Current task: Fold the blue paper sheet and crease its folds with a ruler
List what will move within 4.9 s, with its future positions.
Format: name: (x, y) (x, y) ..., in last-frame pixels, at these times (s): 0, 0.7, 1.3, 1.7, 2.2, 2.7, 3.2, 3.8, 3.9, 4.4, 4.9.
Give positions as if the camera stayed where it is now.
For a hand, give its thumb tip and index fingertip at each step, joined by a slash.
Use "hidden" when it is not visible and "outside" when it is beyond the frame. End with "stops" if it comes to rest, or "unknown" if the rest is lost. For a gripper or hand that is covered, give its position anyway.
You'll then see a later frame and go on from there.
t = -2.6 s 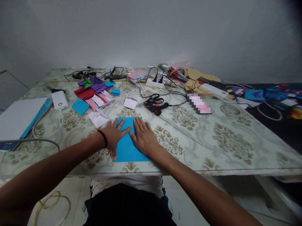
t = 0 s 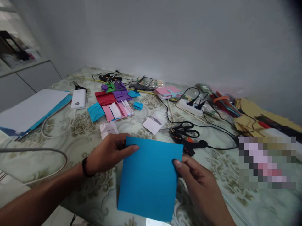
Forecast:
blue paper sheet: (151, 178) (153, 187) (151, 189) (149, 187) (147, 190) (151, 178) (149, 182) (147, 175) (150, 175) (152, 164) (153, 156)
left hand: (138, 147)/(135, 150) (140, 152)/(142, 148) (140, 151)/(142, 149) (139, 150)/(140, 147) (139, 149)/(140, 144) (142, 154)/(136, 160) (140, 157)/(131, 163) (138, 150)/(129, 158) (140, 153)/(129, 159) (140, 151)/(129, 155) (139, 149)/(129, 153)
right hand: (173, 159)/(170, 168) (166, 164)/(163, 165) (167, 159)/(169, 170) (172, 158)/(179, 176) (178, 156)/(183, 175) (177, 155)/(186, 171) (181, 154)/(188, 172) (171, 155)/(180, 170) (173, 153)/(181, 168) (173, 153)/(181, 169) (170, 155)/(179, 170)

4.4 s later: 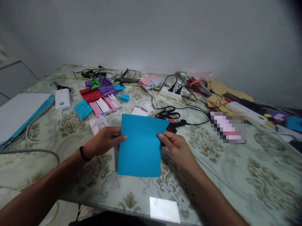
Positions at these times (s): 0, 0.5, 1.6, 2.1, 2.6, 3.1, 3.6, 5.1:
blue paper sheet: (141, 146) (141, 139) (138, 124) (135, 119) (137, 121) (138, 126) (138, 133) (137, 142)
left hand: (129, 137)/(120, 143) (128, 135)/(119, 141) (125, 131)/(117, 136) (124, 128)/(119, 133) (125, 128)/(120, 134) (125, 131)/(117, 136) (126, 131)/(124, 122) (125, 133)/(119, 136)
right hand: (157, 133)/(165, 145) (154, 135)/(163, 147) (154, 135)/(161, 146) (152, 137)/(153, 145) (155, 135)/(155, 146) (155, 135)/(165, 147) (154, 136)/(160, 147) (152, 140)/(154, 151)

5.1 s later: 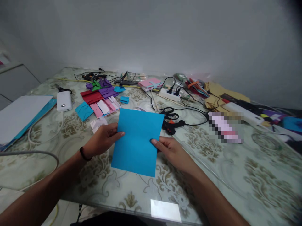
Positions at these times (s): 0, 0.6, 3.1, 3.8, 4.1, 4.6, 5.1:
blue paper sheet: (137, 143) (139, 155) (135, 161) (136, 161) (139, 162) (133, 185) (132, 192)
left hand: (126, 133)/(119, 137) (122, 130)/(122, 123) (124, 134)/(127, 130) (124, 134)/(127, 130) (125, 134)/(126, 130) (130, 145)/(130, 147) (133, 146)/(131, 150)

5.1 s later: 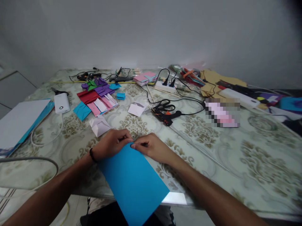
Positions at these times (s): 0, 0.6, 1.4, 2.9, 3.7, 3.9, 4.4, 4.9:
blue paper sheet: (133, 181) (111, 137) (136, 176) (124, 144) (131, 145) (129, 155) (130, 164) (127, 171)
left hand: (131, 139)/(130, 144) (97, 110)/(95, 114) (127, 146)/(127, 148) (113, 124)/(111, 127) (117, 126)/(114, 129) (120, 134)/(117, 136) (124, 140)/(125, 142) (130, 145)/(130, 148)
right hand: (132, 146)/(142, 154) (152, 129)/(151, 135) (139, 150)/(139, 152) (158, 127)/(159, 129) (160, 125)/(146, 123) (153, 125)/(145, 123) (140, 143)/(140, 146) (135, 147)/(134, 149)

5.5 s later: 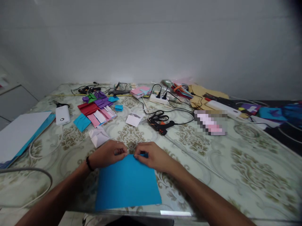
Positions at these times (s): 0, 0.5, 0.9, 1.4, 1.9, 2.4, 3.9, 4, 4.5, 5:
blue paper sheet: (127, 180) (129, 183) (130, 184) (130, 184) (130, 182) (134, 173) (143, 181) (142, 182) (147, 189) (136, 181)
left hand: (126, 154)/(125, 157) (127, 156)/(126, 159) (128, 157)/(127, 160) (126, 157)/(126, 160) (124, 156)/(125, 159) (120, 151)/(120, 153) (121, 147)/(120, 150) (122, 148)/(121, 150) (128, 153)/(128, 155) (119, 144)/(119, 147)
right hand: (136, 156)/(136, 159) (136, 156)/(133, 158) (135, 158)/(133, 160) (137, 157)/(134, 159) (139, 156)/(137, 157) (143, 150)/(142, 152) (142, 154)/(140, 156) (142, 155)/(139, 157) (138, 158)/(135, 159) (139, 155)/(137, 156)

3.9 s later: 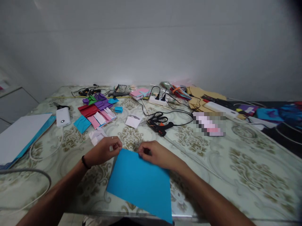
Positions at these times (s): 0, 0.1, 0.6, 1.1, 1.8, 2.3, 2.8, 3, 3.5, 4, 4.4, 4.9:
blue paper sheet: (143, 182) (142, 183) (147, 190) (136, 182) (134, 182) (134, 187) (131, 191) (126, 182) (124, 173) (120, 183) (116, 189) (127, 178)
left hand: (121, 148)/(120, 151) (122, 149)/(121, 152) (128, 154)/(128, 157) (119, 145)/(118, 148) (123, 153)/(122, 157) (128, 160)/(126, 163) (127, 163)/(126, 166) (125, 157)/(123, 161) (120, 151)/(119, 155) (125, 155)/(124, 159) (128, 158)/(126, 162) (124, 154)/(123, 157)
right hand: (142, 155)/(139, 157) (141, 156)/(139, 158) (138, 159)/(135, 160) (139, 156)/(136, 158) (141, 158)/(139, 160) (139, 162)/(137, 164) (139, 165)/(137, 166) (141, 159)/(139, 161) (147, 148)/(147, 151) (143, 155)/(141, 157) (136, 160)/(135, 162) (144, 152)/(143, 153)

